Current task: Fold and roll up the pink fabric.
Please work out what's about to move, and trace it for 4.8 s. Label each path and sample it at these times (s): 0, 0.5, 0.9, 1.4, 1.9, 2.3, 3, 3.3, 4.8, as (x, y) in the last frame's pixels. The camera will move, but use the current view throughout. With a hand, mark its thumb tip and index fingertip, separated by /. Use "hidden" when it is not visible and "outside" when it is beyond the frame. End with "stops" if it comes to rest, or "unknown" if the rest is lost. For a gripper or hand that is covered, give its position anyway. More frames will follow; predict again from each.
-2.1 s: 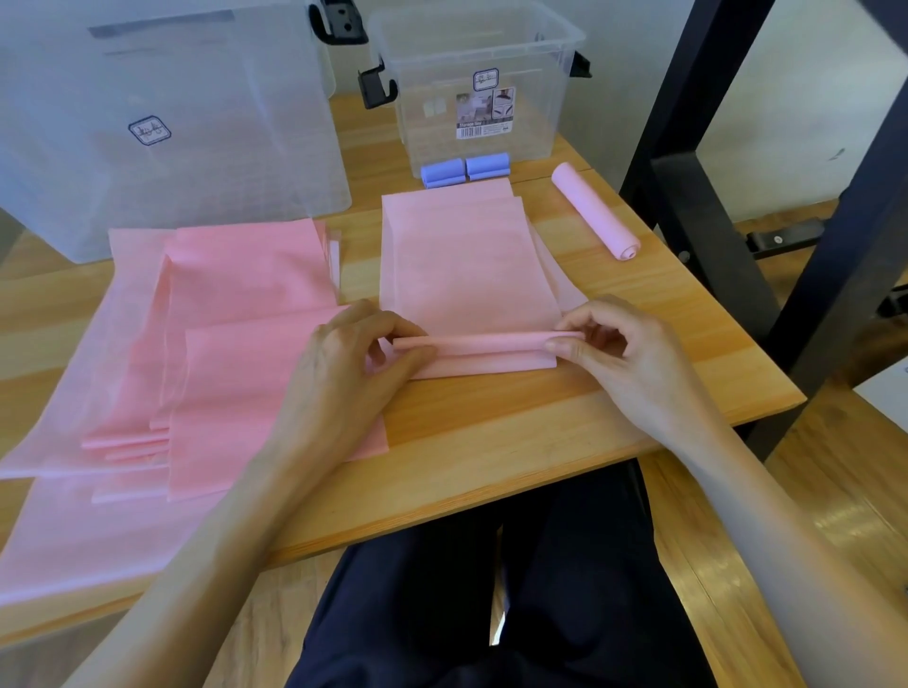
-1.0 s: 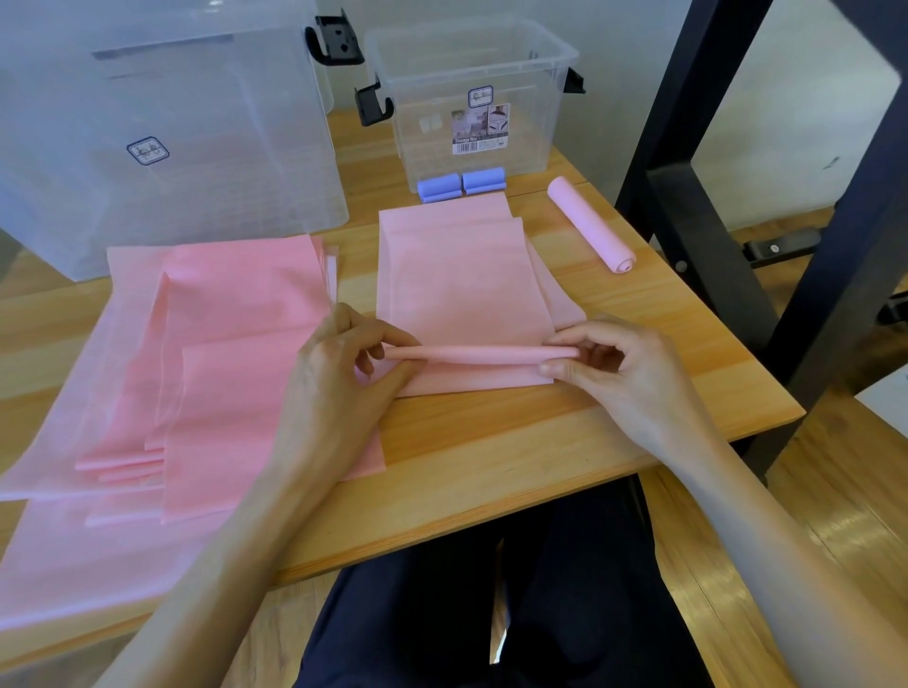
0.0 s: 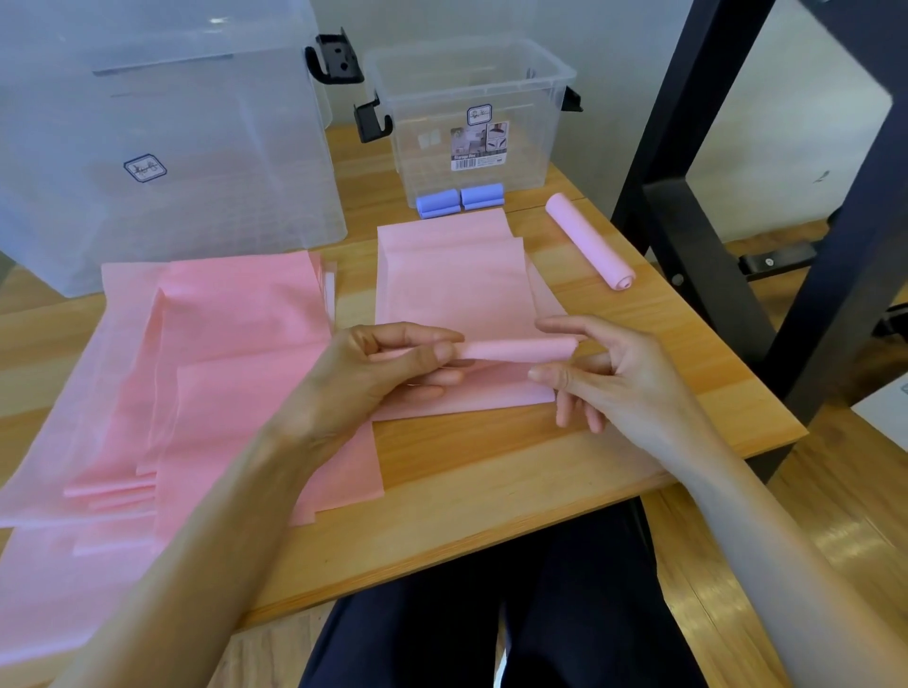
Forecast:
left hand: (449, 350)/(462, 341) (461, 360)/(466, 350) (450, 338)/(464, 334) (447, 340)/(461, 336) (448, 317)/(460, 317) (447, 324)/(456, 320) (450, 321)/(454, 317) (444, 316)/(448, 312) (447, 314)/(454, 312)
right hand: (534, 370)/(530, 319) (501, 371)/(500, 314) (512, 355)/(495, 345) (519, 344)/(505, 353) (508, 319)/(499, 323) (502, 330)/(495, 324) (499, 328)/(492, 317) (491, 325)/(484, 310) (495, 321)/(488, 308)

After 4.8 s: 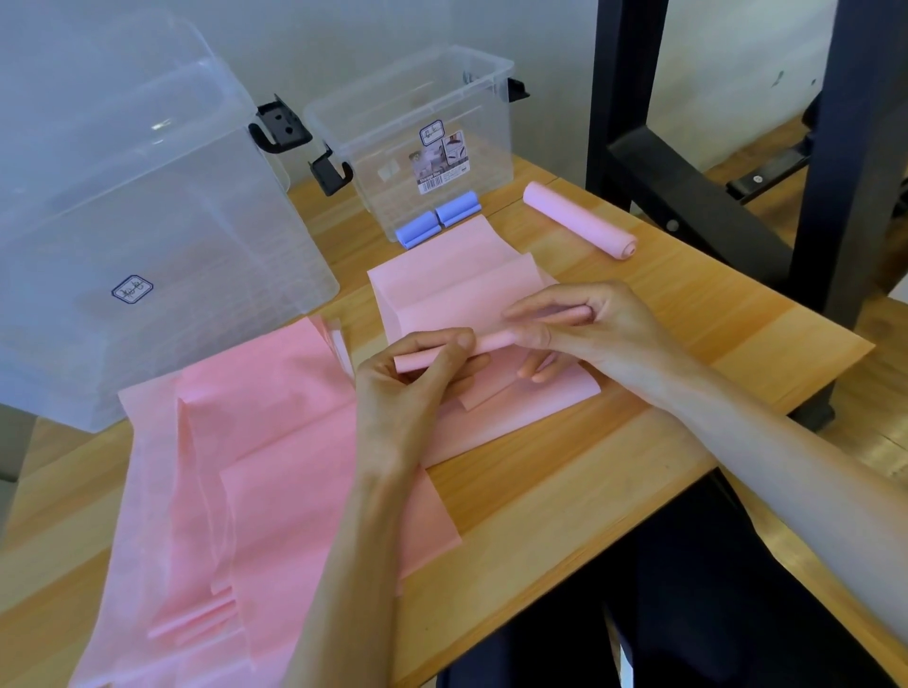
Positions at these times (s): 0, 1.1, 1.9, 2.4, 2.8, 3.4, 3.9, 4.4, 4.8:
left hand: (464, 340)/(471, 336) (463, 344)/(473, 341) (476, 352)/(477, 344) (478, 354)/(483, 337) (472, 335)/(486, 329) (489, 349)/(492, 340) (482, 344)/(486, 337) stops
right hand: (515, 331)/(503, 321) (515, 338)/(504, 327) (512, 353)/(503, 325) (515, 338)/(507, 333) (517, 332)/(509, 314) (524, 328)/(517, 326) (520, 339)/(513, 326) stops

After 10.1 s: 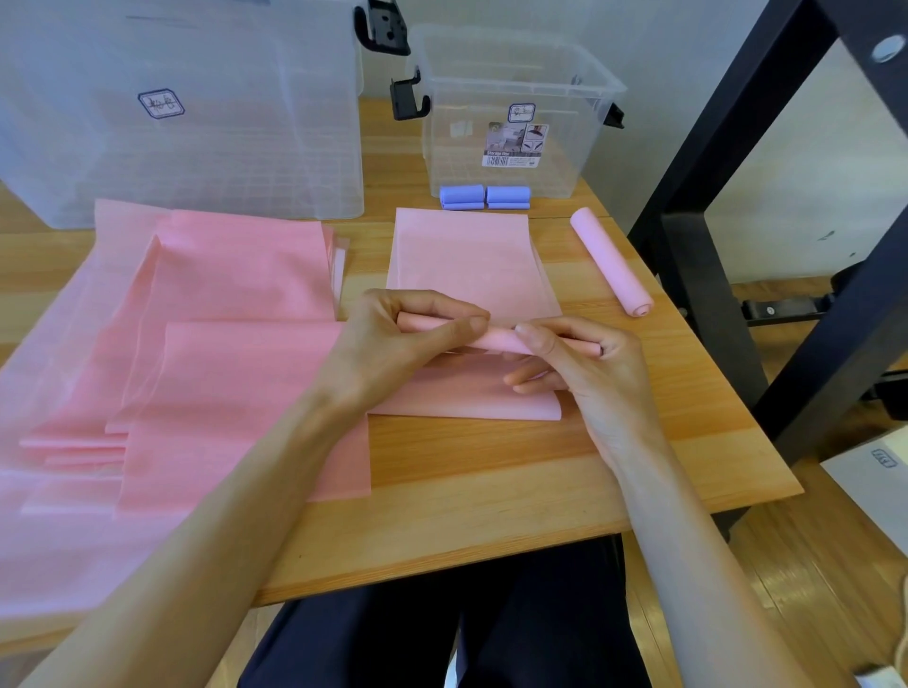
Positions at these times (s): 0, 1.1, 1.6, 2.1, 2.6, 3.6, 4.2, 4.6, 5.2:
right hand: (519, 331)/(514, 325) (525, 330)/(515, 324) (521, 333)/(512, 328) (515, 339)/(516, 324) (513, 345)/(514, 322) (523, 330)/(514, 331) (513, 342)/(512, 326) (508, 348)/(508, 325) (524, 329)/(516, 330)

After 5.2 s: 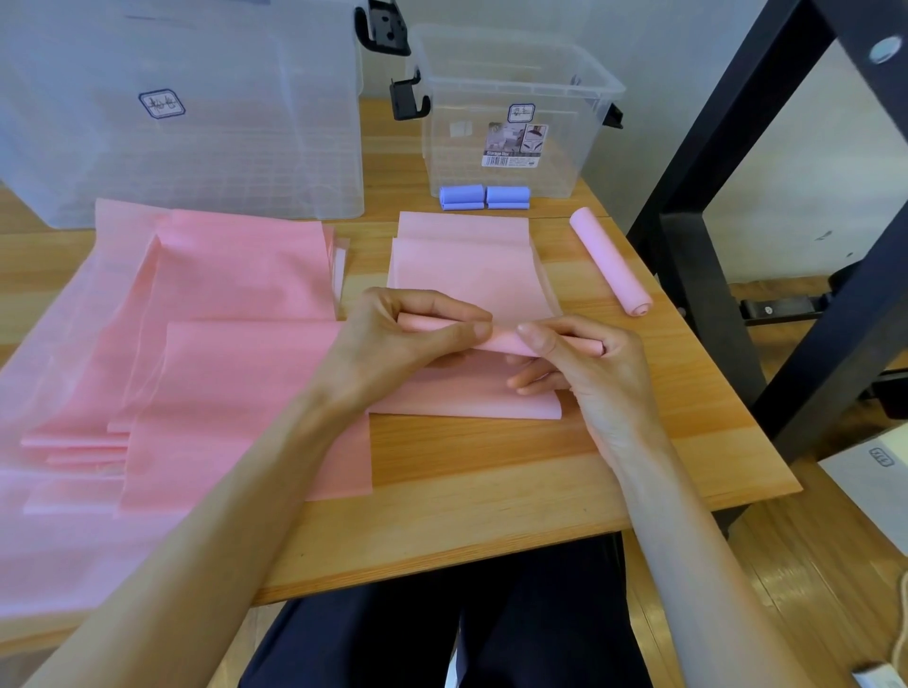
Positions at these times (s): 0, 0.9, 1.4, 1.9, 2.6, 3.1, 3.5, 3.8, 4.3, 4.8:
left hand: (486, 329)/(486, 318) (482, 321)/(478, 318) (481, 318)/(477, 315) (484, 326)/(483, 317) (474, 315)/(476, 317) (475, 317)/(475, 318) (479, 320)/(478, 313) (487, 332)/(485, 312) stops

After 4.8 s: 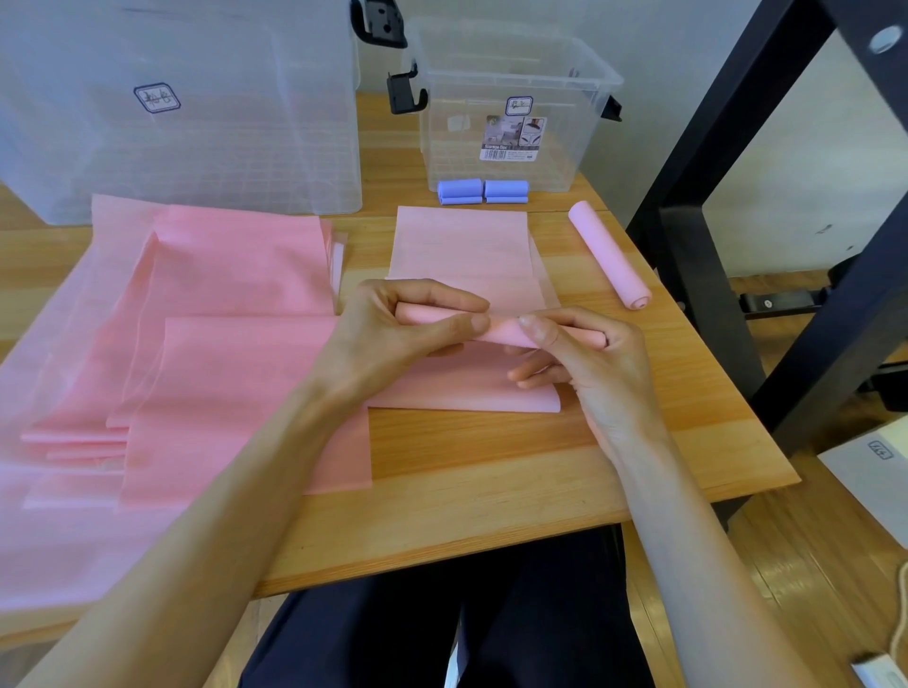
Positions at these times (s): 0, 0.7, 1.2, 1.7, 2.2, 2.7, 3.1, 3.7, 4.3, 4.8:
left hand: (479, 324)/(480, 309) (472, 311)/(472, 310) (473, 305)/(472, 308) (480, 315)/(478, 305) (481, 319)/(479, 306) (484, 325)/(483, 306) (482, 322)/(480, 305) (483, 328)/(482, 307) (479, 319)/(475, 310) (478, 319)/(476, 308)
right hand: (526, 318)/(517, 320) (514, 332)/(513, 314) (513, 336)/(508, 316) (516, 328)/(515, 317) (518, 326)/(516, 321) (522, 322)/(516, 324) (518, 327)/(518, 318) (523, 323)/(516, 327) (513, 334)/(512, 318) (513, 333)/(512, 318)

